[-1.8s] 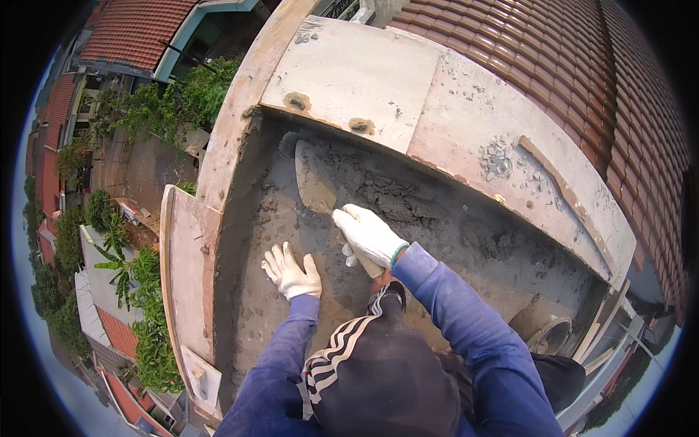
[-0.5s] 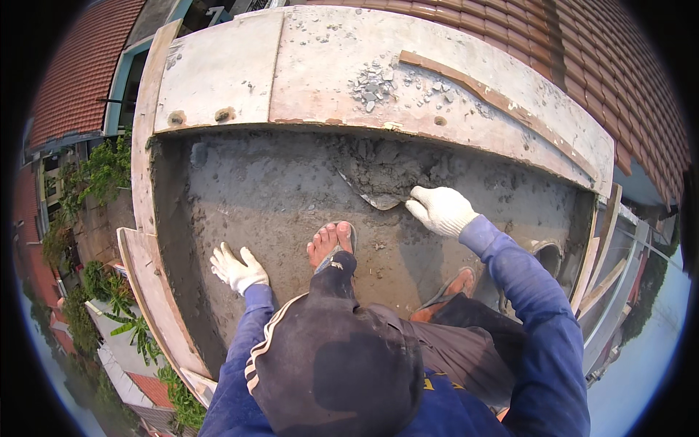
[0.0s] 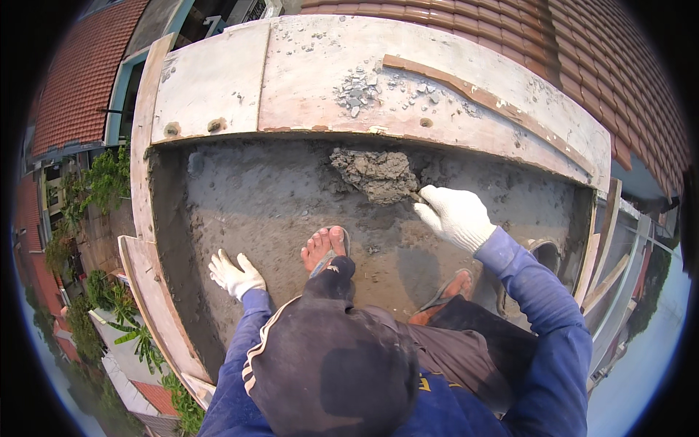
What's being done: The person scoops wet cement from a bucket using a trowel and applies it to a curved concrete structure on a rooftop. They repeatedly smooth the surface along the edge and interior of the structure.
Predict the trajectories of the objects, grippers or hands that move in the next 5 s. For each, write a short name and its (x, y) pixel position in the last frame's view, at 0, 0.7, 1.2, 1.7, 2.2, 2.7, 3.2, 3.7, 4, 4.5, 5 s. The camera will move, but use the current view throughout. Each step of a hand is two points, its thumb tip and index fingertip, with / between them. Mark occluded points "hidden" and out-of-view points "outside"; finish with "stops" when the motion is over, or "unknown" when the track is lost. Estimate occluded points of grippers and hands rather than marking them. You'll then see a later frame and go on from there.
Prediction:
steel trowel with wooden handle: (380, 181) (542, 288) (387, 232) (399, 187) (425, 220) (430, 171) (500, 216) (548, 291) (564, 298) (556, 304) (557, 309)
left hand: (240, 256)/(218, 251) (229, 245)/(210, 247) (242, 240)/(220, 245) stops
right hand: (422, 209)/(431, 203) (535, 331)/(545, 323) (434, 251)/(439, 241) (422, 219)/(417, 229) (460, 230)/(465, 224) (462, 185)/(467, 177) (522, 254)/(531, 247) (530, 322)/(538, 321) (534, 316)/(537, 317) (529, 325)/(527, 323) (533, 343)/(533, 342)

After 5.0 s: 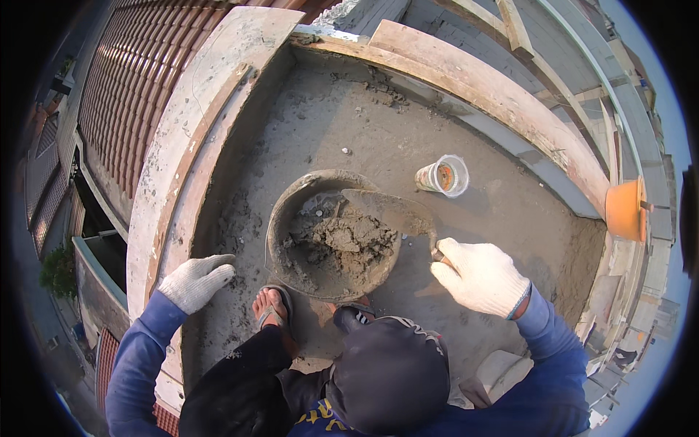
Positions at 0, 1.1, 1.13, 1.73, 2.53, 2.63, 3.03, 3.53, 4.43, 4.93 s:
steel trowel with wooden handle: (395, 215) (368, 236) (366, 241) (376, 245) (535, 305) stops
grey mortar bucket: (334, 236) (340, 238) (340, 237) (319, 231) (360, 247) (364, 249) (432, 269) (539, 289) (524, 287) (524, 287)
left hand: (232, 269)/(230, 260) (285, 253)/(287, 226) (284, 253)/(287, 226) (265, 241)/(270, 236) (315, 206)/(314, 237) (332, 198)/(326, 233) (431, 226)/(426, 262) (552, 297)/(544, 300) (408, 213)/(382, 208) (379, 247)/(366, 252)
right hand: (439, 268)/(449, 257) (368, 288)/(381, 273) (369, 296)/(381, 280) (349, 245)/(367, 248) (427, 281)/(417, 288) (438, 278)/(428, 285) (472, 296)/(459, 301) (492, 323)/(481, 321) (551, 335)/(555, 326) (451, 215)/(450, 203)

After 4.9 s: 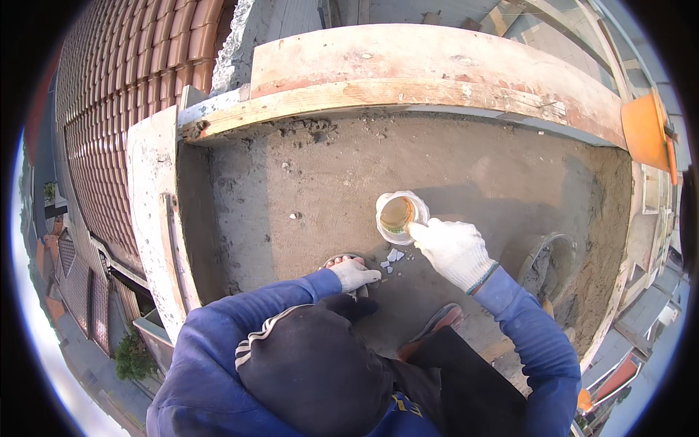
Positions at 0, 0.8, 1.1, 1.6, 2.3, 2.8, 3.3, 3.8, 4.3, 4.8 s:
steel trowel with wooden handle: (545, 293) (545, 293) (545, 293) (545, 293) (545, 293) (545, 293) (545, 293) (556, 300) (558, 269) (533, 285)
grey mortar bucket: (543, 273) (543, 273) (543, 273) (543, 273) (543, 273) (543, 273) (543, 274) (535, 274) (514, 272) (515, 273)
clear plastic cup: (401, 217) (593, 340) (589, 349) (580, 349) (580, 356) (531, 334) stops
left hand: (374, 279)/(366, 283) (357, 259)/(351, 269) (357, 255)/(350, 264) (355, 252)/(346, 260) (347, 244)/(340, 248) (503, 197)/(487, 185) (511, 217)/(504, 214) (509, 228)/(501, 222) (514, 215)/(494, 211) (516, 216)/(507, 217)
right hand: (425, 245)/(420, 232) (579, 366)/(586, 359) (588, 355)/(589, 354) (581, 352)/(581, 350) (570, 369)/(572, 367) (520, 337)/(522, 338) (554, 345)/(554, 342) (543, 329)/(550, 324) (563, 294)/(568, 287) (538, 338)/(545, 324)

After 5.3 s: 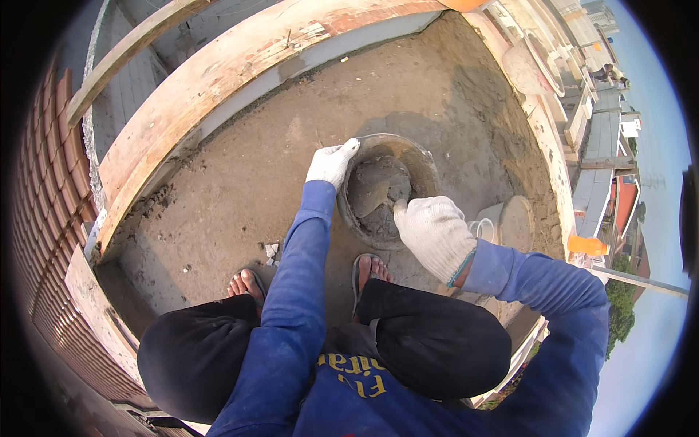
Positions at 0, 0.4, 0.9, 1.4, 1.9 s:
steel trowel with wooden handle: (377, 197) (458, 192) (414, 240) (442, 199) (417, 208)
grey mortar bucket: (388, 191) (410, 201) (427, 202) stops
left hand: (357, 142)/(357, 149) (392, 151)/(386, 160) (398, 157)/(394, 170) (402, 162)/(398, 176) (391, 153)/(389, 165)
right hand: (424, 229)/(416, 214) (478, 238)/(488, 238) (433, 258)/(440, 258) (460, 241)/(466, 241) (450, 247)/(460, 242)

